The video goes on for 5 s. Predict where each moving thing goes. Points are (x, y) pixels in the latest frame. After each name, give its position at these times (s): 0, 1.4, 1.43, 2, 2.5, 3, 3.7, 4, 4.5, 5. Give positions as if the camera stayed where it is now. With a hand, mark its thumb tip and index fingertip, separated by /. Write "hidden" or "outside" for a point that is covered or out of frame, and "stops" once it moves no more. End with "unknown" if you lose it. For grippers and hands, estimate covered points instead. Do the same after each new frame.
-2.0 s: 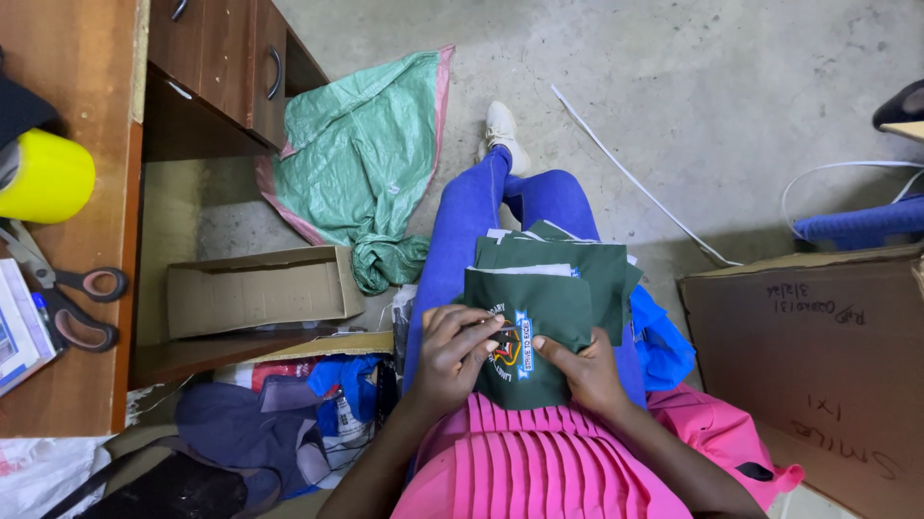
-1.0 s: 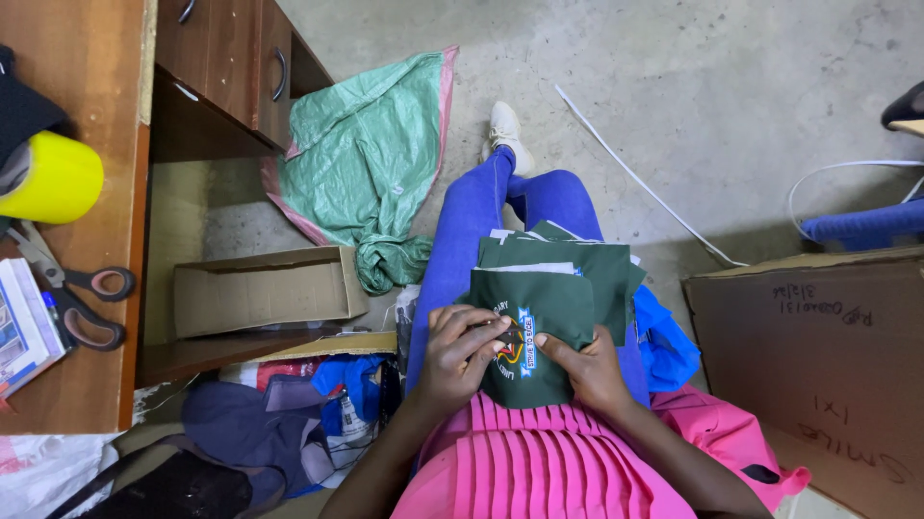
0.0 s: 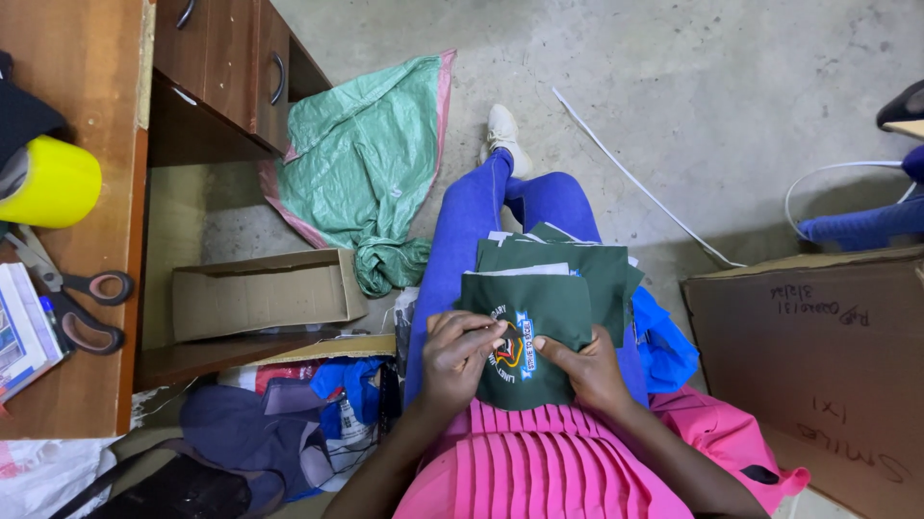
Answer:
left hand: (503, 338)/(505, 323) (504, 351)/(508, 330) (504, 351)/(508, 330) (508, 354)/(513, 327) (516, 351)/(515, 325) (518, 352)/(518, 325) (519, 352)/(523, 326) (525, 354)/(523, 327) (518, 352)/(518, 324) (515, 346)/(512, 321)
right hand: (534, 337)/(538, 335) (541, 321)/(543, 329) (541, 320)/(544, 329) (542, 318)/(547, 330) (546, 328)/(543, 317) (547, 330)/(543, 318) (548, 331)/(546, 319) (548, 329)/(544, 315) (545, 329)/(541, 319) (541, 331)/(536, 313)

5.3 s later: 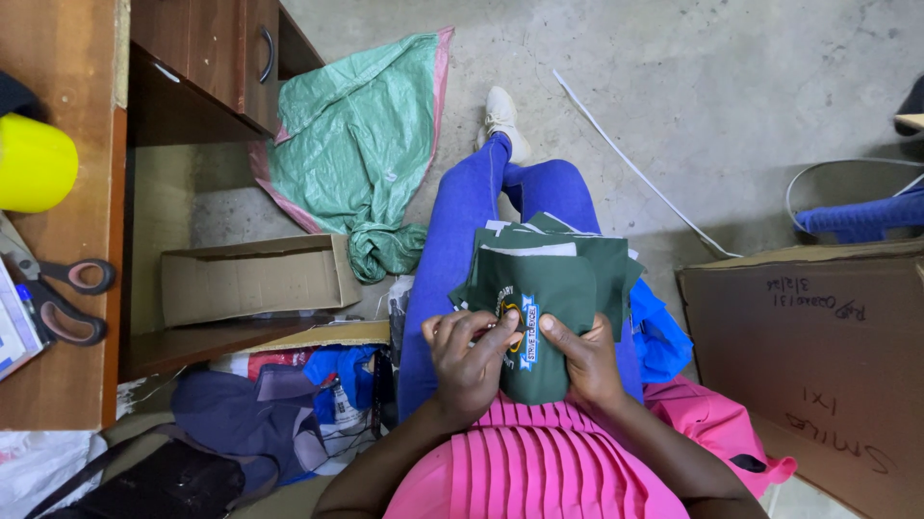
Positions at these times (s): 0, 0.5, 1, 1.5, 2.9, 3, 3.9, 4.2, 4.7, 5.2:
green embroidered fabric patch: (536, 326) (537, 316) (541, 312) (541, 313) (537, 318) (538, 315) (530, 307) (539, 290) (498, 301) (515, 322)
small black thread snips: (514, 327) (515, 327) (519, 324) (519, 326) (517, 327) (517, 332) hidden hidden hidden (445, 302)
left hand: (519, 334)/(517, 315) (516, 339)/(515, 312) (523, 336)/(521, 309) (522, 336)/(521, 309) (518, 336)/(519, 311) (520, 342)/(520, 316) (475, 389)/(501, 434) (436, 276)/(422, 238) (429, 292)/(438, 273) (416, 281)/(440, 223)
right hand: (536, 311)/(542, 314) (548, 306)/(544, 289) (553, 304)/(551, 293) (548, 292)/(556, 304) (542, 295)/(550, 305) (548, 290)/(556, 304) (554, 299)/(546, 278) (577, 294)/(568, 280) (580, 314)/(573, 275) (541, 332)/(529, 312)

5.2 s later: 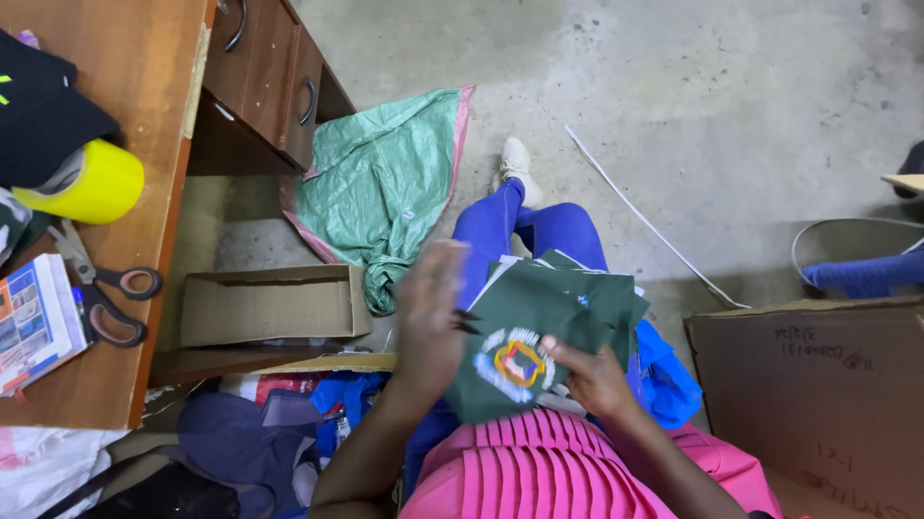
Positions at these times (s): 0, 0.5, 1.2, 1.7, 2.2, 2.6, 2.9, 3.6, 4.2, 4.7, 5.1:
green embroidered fabric patch: (525, 349) (536, 307) (538, 307) (538, 311) (536, 312) (533, 315) (533, 319) (531, 326) (531, 328) (526, 326) (522, 317)
small black thread snips: (463, 320) (531, 333) (538, 334) (531, 333) (524, 332) (518, 332) (515, 333) hidden hidden hidden hidden
left hand: (437, 301)/(463, 248) (528, 355)/(530, 321) (529, 350)/(536, 319) (511, 348)/(529, 322) (516, 345)/(522, 319) (511, 343)/(513, 313) (512, 344)/(508, 310) (498, 335)/(500, 310) (483, 330)/(484, 295) (483, 322)/(498, 291) (513, 352)/(521, 343)
right hand: (550, 359)/(539, 340) (577, 312)/(570, 285) (570, 317)/(563, 293) (572, 319)/(560, 294) (575, 317)/(559, 297) (574, 327)/(554, 299) (571, 332)/(550, 307) (572, 328)/(524, 313) (579, 324)/(536, 306) (568, 324)/(534, 304) (567, 325)/(537, 307)

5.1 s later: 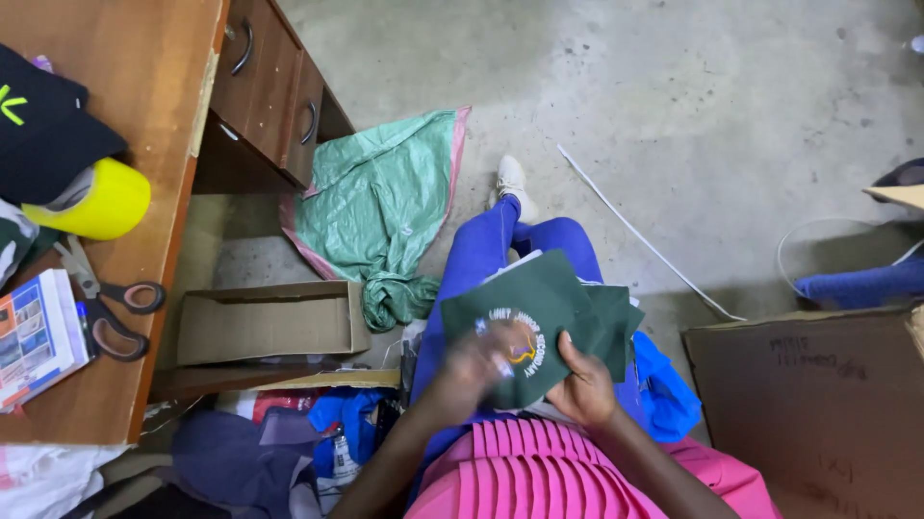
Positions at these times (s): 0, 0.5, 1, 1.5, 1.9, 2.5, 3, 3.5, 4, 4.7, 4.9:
green embroidered fabric patch: (518, 329) (529, 337) (529, 339) (532, 339) (528, 335) (524, 329) (488, 271) (270, 157) (123, 323) stops
green embroidered fabric patch: hidden hidden hidden hidden hidden hidden (648, 316) (648, 316) (613, 303) (595, 319) (595, 322)
left hand: (510, 362)/(518, 352) (499, 359)/(498, 325) (507, 357)/(504, 329) (508, 357)/(506, 329) (477, 345)/(469, 316) (465, 335)/(471, 301) (427, 270)/(433, 265) (222, 222)/(217, 226) (397, 299)/(406, 296) (536, 326)/(541, 317) (532, 324)/(538, 316)
right hand: (563, 335)/(534, 318) (570, 334)/(538, 319) (563, 339)/(537, 321) (565, 338)/(540, 318) (570, 327)/(540, 310) (561, 319)/(542, 311) (629, 325)/(633, 314) (702, 337)/(692, 331) (607, 293)/(606, 285) (606, 316)/(607, 312) (600, 322)/(607, 312)

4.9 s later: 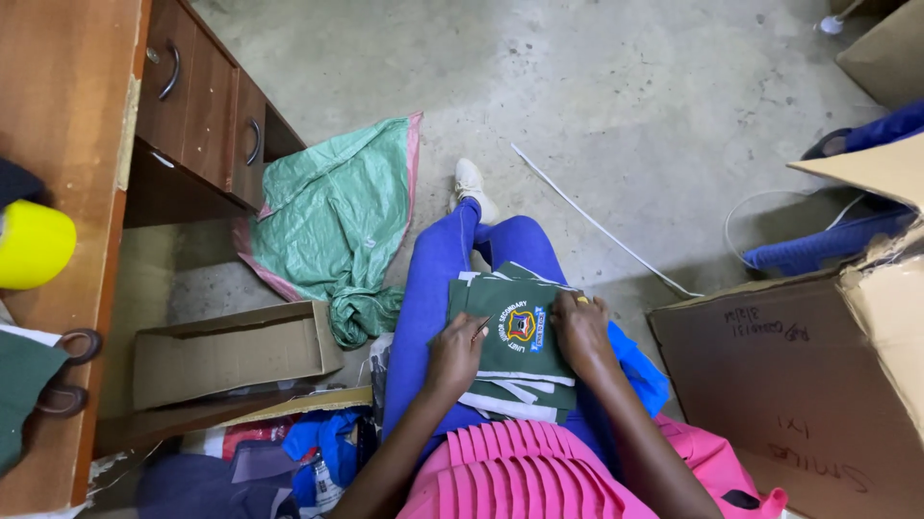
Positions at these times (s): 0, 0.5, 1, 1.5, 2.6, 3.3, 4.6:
green embroidered fabric patch: (520, 329) (513, 337) (488, 351) (502, 329) (515, 303) (528, 313) (511, 314)
small black thread snips: hidden hidden (402, 324) hidden (507, 350) (501, 355) (496, 357)
left hand: (483, 331)/(489, 322) (469, 327)/(476, 311) (440, 317)/(431, 303) (424, 334)/(413, 295) (503, 365)/(499, 342) (501, 367)/(496, 345) (496, 370)/(488, 343)
right hand: (553, 320)/(558, 310) (551, 312)/(544, 297) (537, 321)/(537, 298) (536, 326)/(533, 294) (536, 315)/(529, 297) (521, 328)/(513, 319) (529, 333)/(531, 302)

